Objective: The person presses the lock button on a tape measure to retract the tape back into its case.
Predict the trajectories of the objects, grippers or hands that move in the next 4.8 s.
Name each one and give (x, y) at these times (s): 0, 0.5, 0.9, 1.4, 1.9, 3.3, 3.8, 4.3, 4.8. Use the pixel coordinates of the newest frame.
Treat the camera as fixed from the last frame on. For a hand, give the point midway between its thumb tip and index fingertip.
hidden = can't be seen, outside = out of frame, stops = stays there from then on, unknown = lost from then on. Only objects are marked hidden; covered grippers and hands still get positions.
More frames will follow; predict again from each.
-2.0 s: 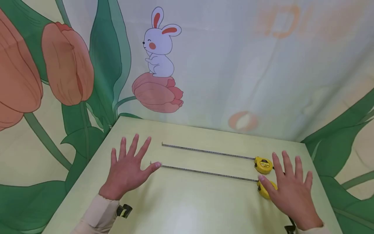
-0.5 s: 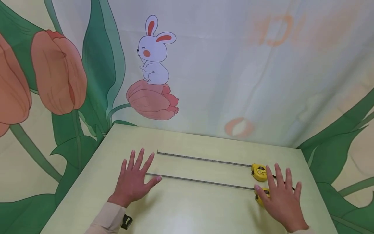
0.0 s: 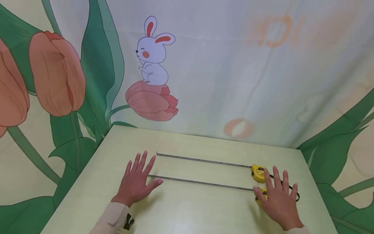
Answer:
yellow tape measure: (261, 197) (261, 197) (261, 197) (261, 197) (261, 197) (271, 195) (280, 192) (285, 191) (286, 189)
right hand: (247, 172) (247, 175) (245, 178) (244, 185) (245, 188) (251, 187) (256, 187) (262, 189) (263, 189)

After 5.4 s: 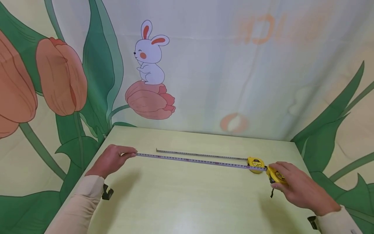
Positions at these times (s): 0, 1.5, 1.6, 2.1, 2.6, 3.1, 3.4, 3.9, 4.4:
yellow tape measure: (275, 175) (272, 171) (272, 171) (271, 171) (269, 170) (269, 171) stops
right hand: (257, 169) (253, 165) (253, 165) (253, 165) (251, 164) stops

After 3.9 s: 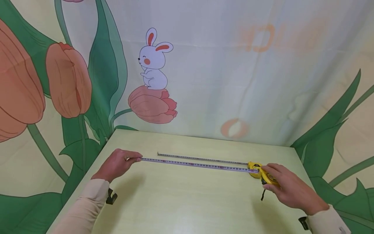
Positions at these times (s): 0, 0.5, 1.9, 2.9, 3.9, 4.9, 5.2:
yellow tape measure: (268, 177) (267, 177) (263, 175) (259, 174) (257, 173) stops
right hand: (250, 170) (249, 170) (246, 169) (244, 169) (242, 168) stops

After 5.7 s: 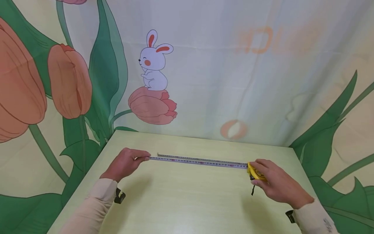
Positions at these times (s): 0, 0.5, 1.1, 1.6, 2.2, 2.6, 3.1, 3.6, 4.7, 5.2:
yellow tape measure: (255, 171) (255, 171) (254, 172) (253, 172) (252, 171) (251, 171) (250, 171) (250, 171) (246, 171) (245, 171)
left hand: (150, 153) (152, 152) (154, 153) (155, 153) stops
right hand: (239, 167) (239, 166) (238, 166) (237, 166) (236, 166) (235, 166) (234, 166) (234, 166) (231, 165) (230, 166)

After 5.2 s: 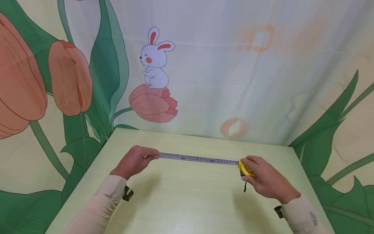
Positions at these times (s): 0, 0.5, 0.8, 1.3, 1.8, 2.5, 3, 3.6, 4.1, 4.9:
yellow tape measure: (246, 169) (246, 170) (246, 170) (246, 169) (244, 167) (240, 165) stops
right hand: (231, 164) (231, 164) (231, 165) (232, 164) (229, 163) (225, 160) (226, 160) (225, 161) stops

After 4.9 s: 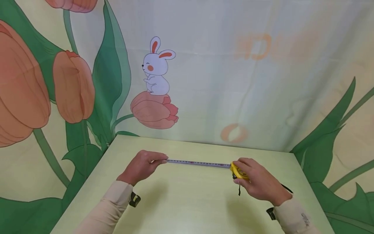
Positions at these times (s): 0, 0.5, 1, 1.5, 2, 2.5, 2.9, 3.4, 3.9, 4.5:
left hand: (166, 156) (167, 155) (169, 155) (169, 155) (170, 155) (173, 155) (174, 155) stops

